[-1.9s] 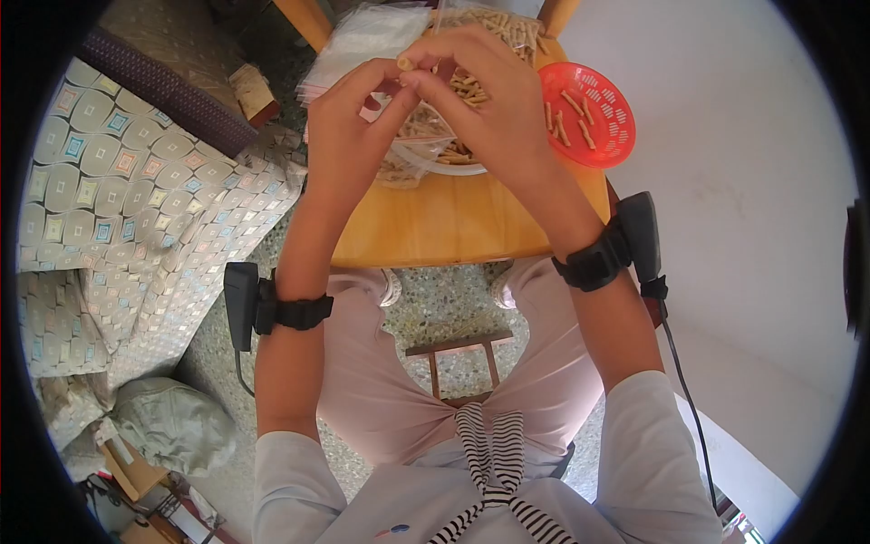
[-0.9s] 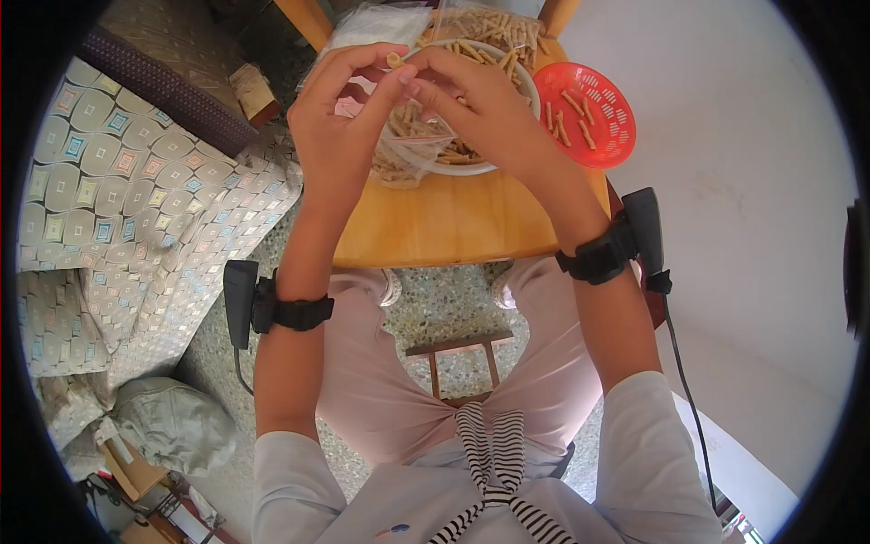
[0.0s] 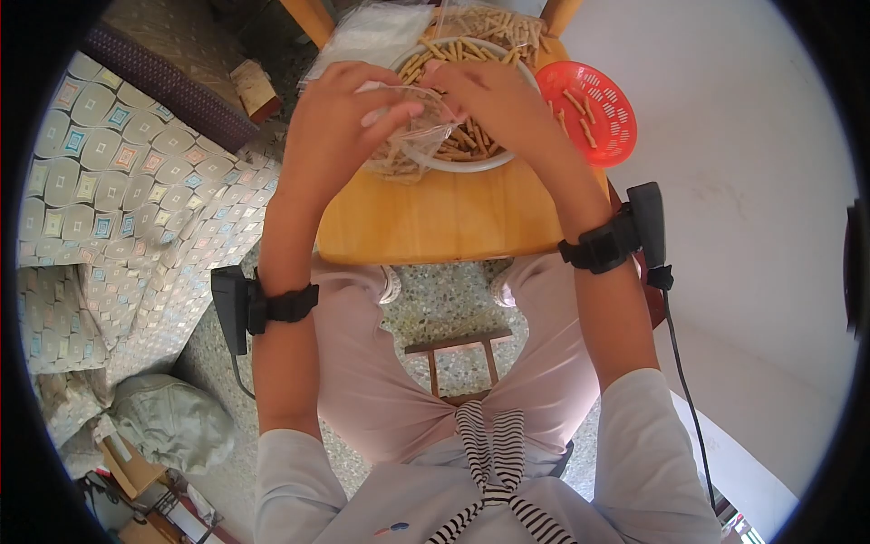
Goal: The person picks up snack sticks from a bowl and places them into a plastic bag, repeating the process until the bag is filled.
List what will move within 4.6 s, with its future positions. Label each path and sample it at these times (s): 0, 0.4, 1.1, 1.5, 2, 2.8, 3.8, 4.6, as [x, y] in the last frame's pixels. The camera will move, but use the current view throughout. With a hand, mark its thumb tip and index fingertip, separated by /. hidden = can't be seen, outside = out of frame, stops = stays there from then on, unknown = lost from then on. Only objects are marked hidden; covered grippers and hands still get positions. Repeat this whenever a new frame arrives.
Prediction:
tan snack stick: hidden hidden [410, 69] [442, 58] [392, 61] hidden hidden hidden
left hand: [403, 113]/[399, 105] [411, 77]/[407, 70] [419, 76]/[417, 53] [431, 86]/[418, 75] [408, 64]/[404, 60] [410, 149]/[405, 127] [388, 109]/[383, 102] [400, 108]/[398, 88]
right hand: [429, 89]/[429, 96] [453, 139]/[459, 121] [425, 79]/[417, 63] [433, 61]/[434, 48] [417, 73]/[416, 88] [433, 103]/[440, 106] [448, 107]/[435, 75] [458, 107]/[460, 97]

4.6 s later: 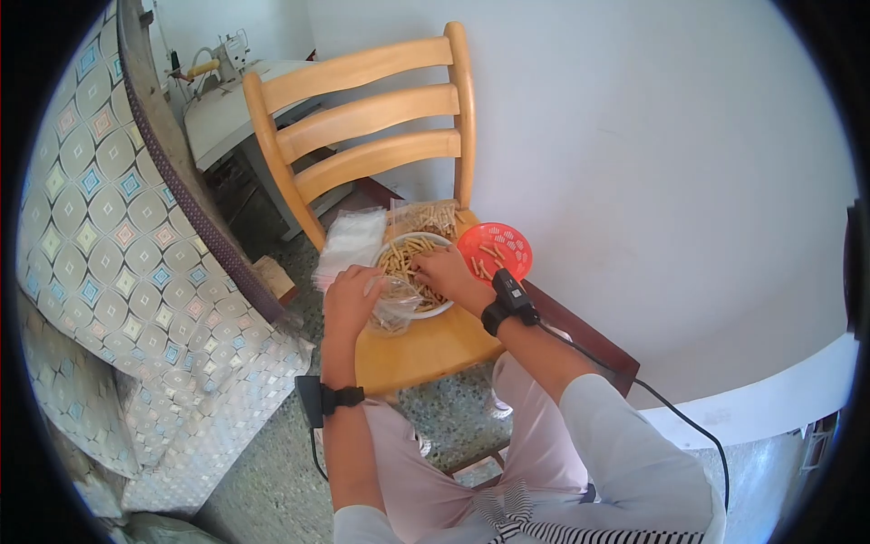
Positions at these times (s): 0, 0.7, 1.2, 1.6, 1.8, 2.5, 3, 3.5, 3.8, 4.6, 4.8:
tan snack stick: hidden [396, 277] [403, 277] [403, 262] [405, 255] [404, 260] [411, 257] [403, 262] [409, 250] hidden hidden
left hand: [383, 285]/[379, 273] [384, 284]/[379, 269] [403, 290]/[394, 283] [393, 274]/[386, 264] [386, 268]/[382, 262] [395, 272]/[392, 263] [403, 271]/[400, 259] [407, 270]/[404, 261] [401, 266]/[395, 258] [387, 294]/[383, 285] [389, 301]/[385, 292]
right hand: [416, 278]/[415, 271] [401, 289]/[401, 279] [402, 280]/[405, 274] [401, 271]/[407, 263] [405, 267]/[406, 258] [411, 267]/[409, 261] [412, 262]/[410, 255] [409, 269]/[404, 257] [416, 257]/[417, 247] [409, 293]/[412, 278] [416, 292]/[416, 287]

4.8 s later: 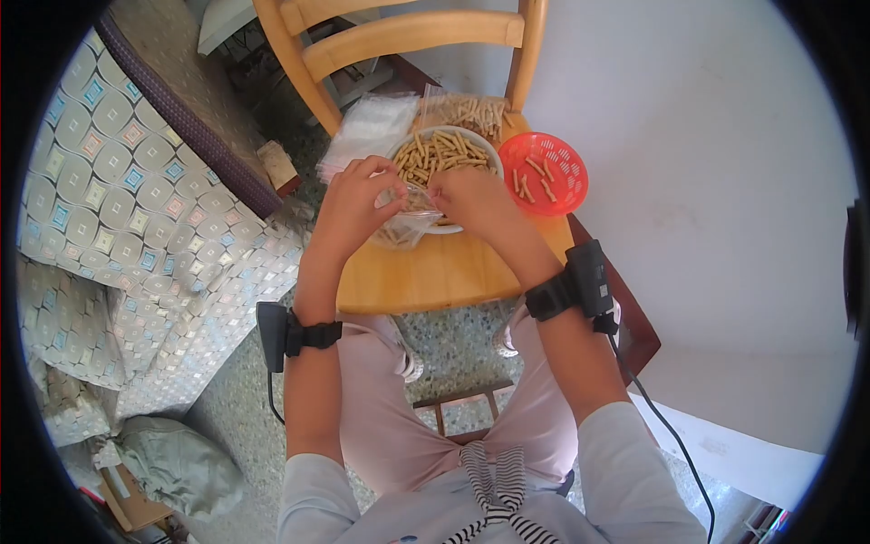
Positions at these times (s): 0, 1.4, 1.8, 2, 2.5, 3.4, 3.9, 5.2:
tan snack stick: hidden [544, 184] [541, 201] stops
tan snack stick: hidden hidden hidden hidden hidden [438, 148] [456, 145] [429, 150]
left hand: [398, 207]/[395, 196] [540, 177]/[534, 171] [540, 182]/[535, 178] [516, 154]/[507, 153] [412, 185]/[405, 186] [433, 156]/[427, 150] [452, 155]/[444, 139] [430, 159]/[436, 138]
right hand: [436, 201]/[437, 195] [443, 238]/[451, 210] [447, 225]/[450, 205] [427, 213]/[425, 195] [423, 201]/[445, 220] [453, 161]/[448, 154] [462, 154]/[466, 138] [445, 168]/[442, 154]

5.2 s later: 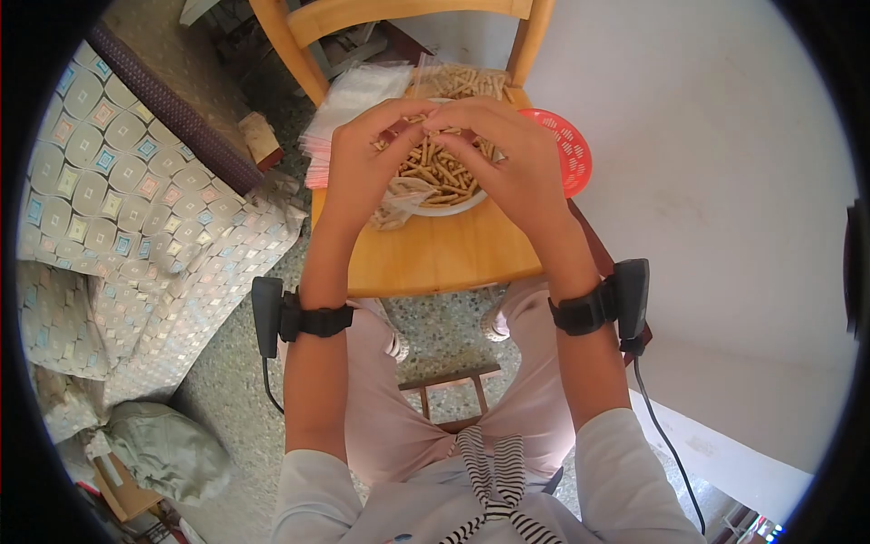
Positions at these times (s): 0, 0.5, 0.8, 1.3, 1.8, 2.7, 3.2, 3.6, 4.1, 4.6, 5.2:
clear zip bag partly filled with snack sticks: [400, 201] [400, 201] [382, 203] [386, 198] [392, 194] [405, 199] stops
tan snack stick: [423, 121] [398, 138] [401, 173] hidden hidden hidden hidden hidden hidden hidden hidden
tan snack stick: hidden hidden hidden hidden hidden [428, 122] [448, 128] [437, 115] [430, 107] [445, 126] [407, 131]
left hand: [423, 131]/[431, 108] [383, 135]/[389, 125] [389, 178]/[389, 167] [388, 191]/[385, 180] [394, 170]/[386, 162] [422, 139]/[415, 119] [448, 140]/[440, 122] [433, 133]/[427, 119] [420, 123]/[410, 107] [442, 138]/[437, 121] [404, 132]/[397, 118]
right hand: [440, 141]/[437, 125] [426, 170]/[433, 150] [424, 188]/[426, 175] [428, 174]/[422, 161] [466, 176]/[455, 153] [439, 132]/[439, 122] [449, 128]/[447, 113] [445, 125]/[444, 101] [455, 116]/[453, 104] [432, 135]/[442, 117] [415, 162]/[433, 138]

